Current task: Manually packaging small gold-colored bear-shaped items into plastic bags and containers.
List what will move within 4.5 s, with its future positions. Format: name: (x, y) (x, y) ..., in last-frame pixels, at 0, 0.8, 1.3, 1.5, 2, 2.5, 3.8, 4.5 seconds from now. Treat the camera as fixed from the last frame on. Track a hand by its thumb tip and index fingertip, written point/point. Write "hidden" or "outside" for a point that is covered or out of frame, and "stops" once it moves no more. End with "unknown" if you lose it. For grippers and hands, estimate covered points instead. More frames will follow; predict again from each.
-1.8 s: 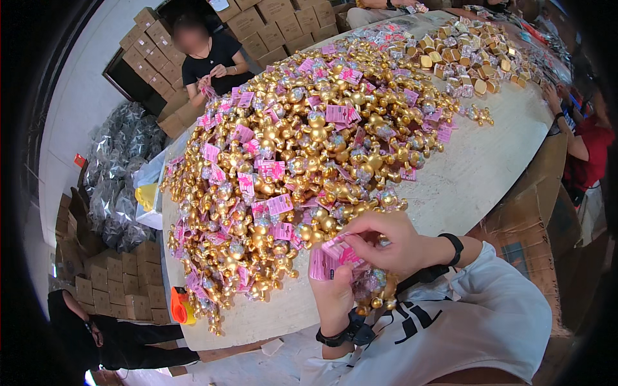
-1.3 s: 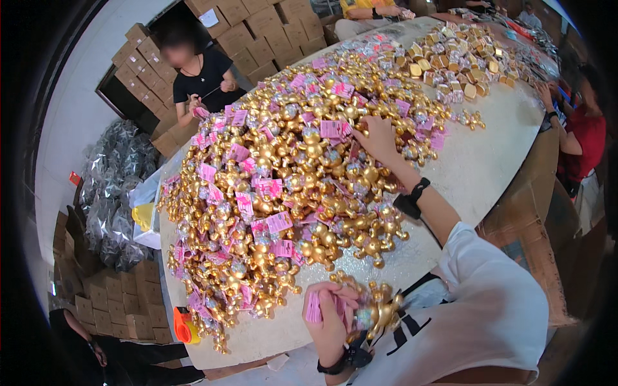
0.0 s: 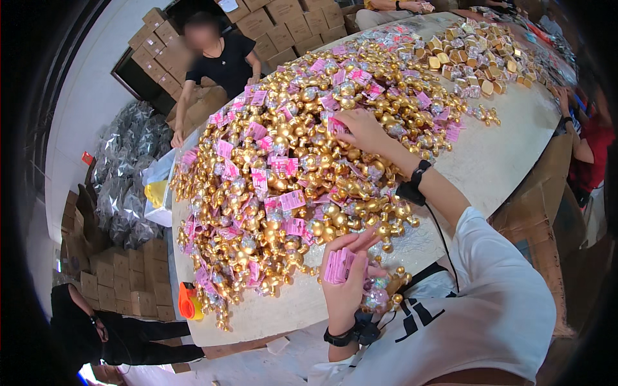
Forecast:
bunch of gold bears with pink tags: (365, 280) (375, 285) (378, 288) (381, 290) (379, 293) (378, 295) (371, 302) (371, 315)
left hand: (365, 251)/(353, 233) (426, 317)/(394, 277) (410, 298)/(393, 256) (411, 298)/(397, 256) (412, 298)/(388, 258) (412, 297)/(389, 265) (405, 293)/(387, 281) (375, 292)/(375, 273)
right hand: (339, 129)/(337, 114) (400, 291)/(392, 291) (414, 287)/(394, 283) (416, 289)/(397, 289) (409, 296)/(398, 291) (411, 298)/(400, 293) (395, 306)/(382, 303) (391, 309)/(363, 300)

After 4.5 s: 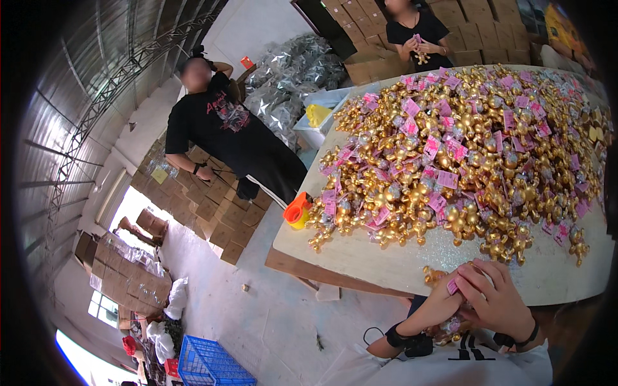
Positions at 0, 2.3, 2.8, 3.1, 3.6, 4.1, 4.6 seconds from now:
bunch of gold bears with pink tags: (449, 304) (422, 330) (425, 328) (425, 328) (430, 325) (434, 326) (436, 324)
left hand: (464, 289)/(476, 273) (432, 307)/(437, 311) (440, 310)/(439, 312) (441, 311)/(440, 311) (448, 312)/(447, 310) (451, 315)/(449, 315) (452, 314)/(450, 315)
right hand: (465, 310)/(461, 282) (484, 313)/(483, 302) (491, 290)/(493, 287) (515, 263)/(514, 263) (453, 321)/(454, 320) (461, 318)/(461, 318) (461, 318)/(461, 318)

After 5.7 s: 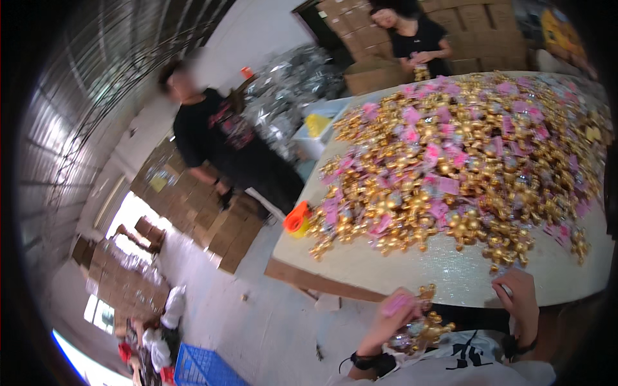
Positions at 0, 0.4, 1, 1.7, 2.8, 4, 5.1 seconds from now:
bunch of gold bears with pink tags: (415, 323) hidden hidden hidden (453, 303) (465, 261) (469, 282)
thin clear string: hidden hidden hidden hidden hidden (505, 227) (473, 247)
left hand: (412, 301)/(413, 304) (410, 268)/(408, 270) (477, 258)/(472, 258) (481, 235)/(477, 237) (460, 279)/(458, 285) (426, 204)/(460, 209) (461, 248)/(470, 242)
right hand: (496, 287)/(499, 284) (510, 278)/(509, 270) (555, 345)/(545, 356) (548, 286)/(540, 285) (470, 292)/(469, 285) (499, 232)/(503, 224) (473, 264)/(476, 252)

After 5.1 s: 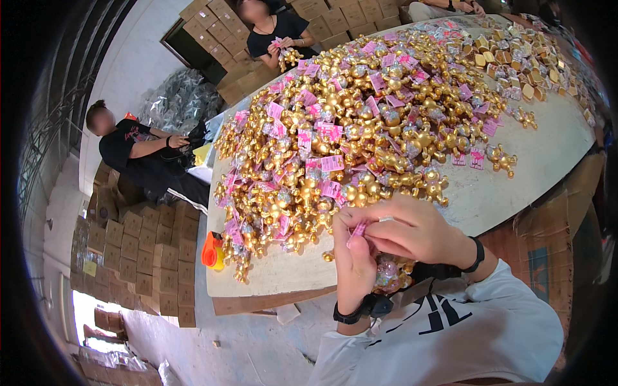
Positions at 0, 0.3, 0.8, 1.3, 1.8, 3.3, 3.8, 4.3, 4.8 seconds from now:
bunch of gold bears with pink tags: (379, 259) (389, 268) (349, 254) (330, 237) (360, 219) (356, 206) (353, 207) (387, 265) (426, 272)
thin clear string: (365, 224) (370, 230) (364, 230) (371, 214) (381, 197) (342, 155) (316, 168) (328, 215) (376, 254)
left hand: (348, 232)/(365, 217) (334, 231)/(363, 215) (301, 219)/(326, 218) (267, 212)/(288, 212) (332, 193)/(343, 190) (326, 190)/(326, 185) (327, 154)/(309, 138) (316, 173)/(301, 187) (335, 245)/(333, 258)
right hand: (374, 240)/(371, 228) (379, 245)/(382, 238) (399, 224)/(402, 217) (414, 214)/(411, 213) (422, 203)/(407, 199) (355, 130)/(353, 141) (338, 114)/(325, 137) (374, 231)/(352, 227) (408, 245)/(405, 251)

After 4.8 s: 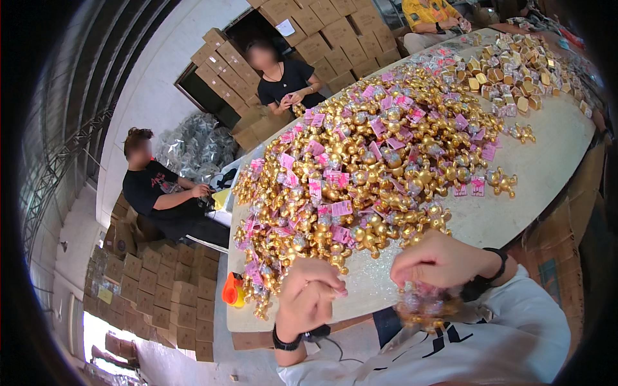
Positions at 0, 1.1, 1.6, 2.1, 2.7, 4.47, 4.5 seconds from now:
bunch of gold bears with pink tags: (425, 301) (484, 283) (305, 237) (258, 180) (269, 196) stops
gold bear with pink tag: (495, 183) (495, 183) (495, 183) (495, 183) (495, 183) (433, 223) (422, 235)
thin clear string: (372, 288) (392, 319) hidden hidden hidden hidden hidden
left hand: (337, 282)/(335, 293) (350, 347)/(351, 346) (141, 106)/(150, 110) (191, 174)/(188, 167) (211, 161)/(211, 162) (383, 304)/(385, 274) (384, 302)/(384, 268)
right hand: (400, 278)/(399, 284) (440, 297)/(441, 300) (327, 213)/(321, 193) (370, 257)/(359, 246) (400, 283)/(392, 283) (464, 212)/(457, 196) (455, 227)/(446, 209)

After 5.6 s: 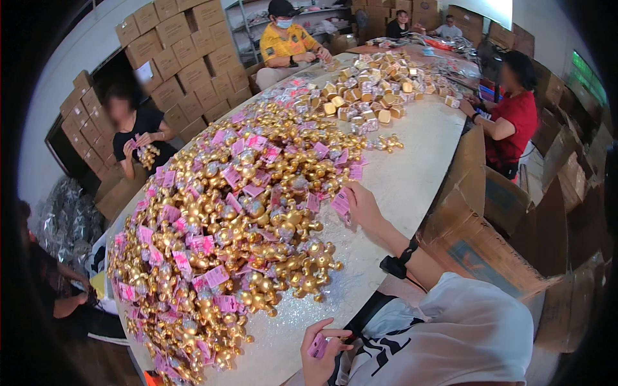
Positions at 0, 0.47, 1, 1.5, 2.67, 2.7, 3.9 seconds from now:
gold bear with pink tag: (323, 347) (338, 339) (352, 326) (357, 315) (326, 340) (325, 340) (311, 346)
gold bear with pink tag: (342, 205) (366, 339) (354, 336) (358, 332) (334, 343) (334, 343) (321, 339)
gold bear with pink tag: hidden hidden hidden hidden (317, 298) (316, 299) (306, 335)
left hand: (336, 335)/(331, 321) (334, 334)/(325, 325) (352, 332)/(348, 319) (317, 324)/(333, 334) (324, 335)/(330, 333) (323, 335)/(330, 332) (243, 321)/(290, 293)
right hand: (347, 190)/(346, 189) (362, 335)/(339, 325) (349, 182)/(342, 171) (353, 180)/(349, 170) (345, 298)/(319, 294) (344, 298)/(319, 294) (285, 325)/(281, 319)

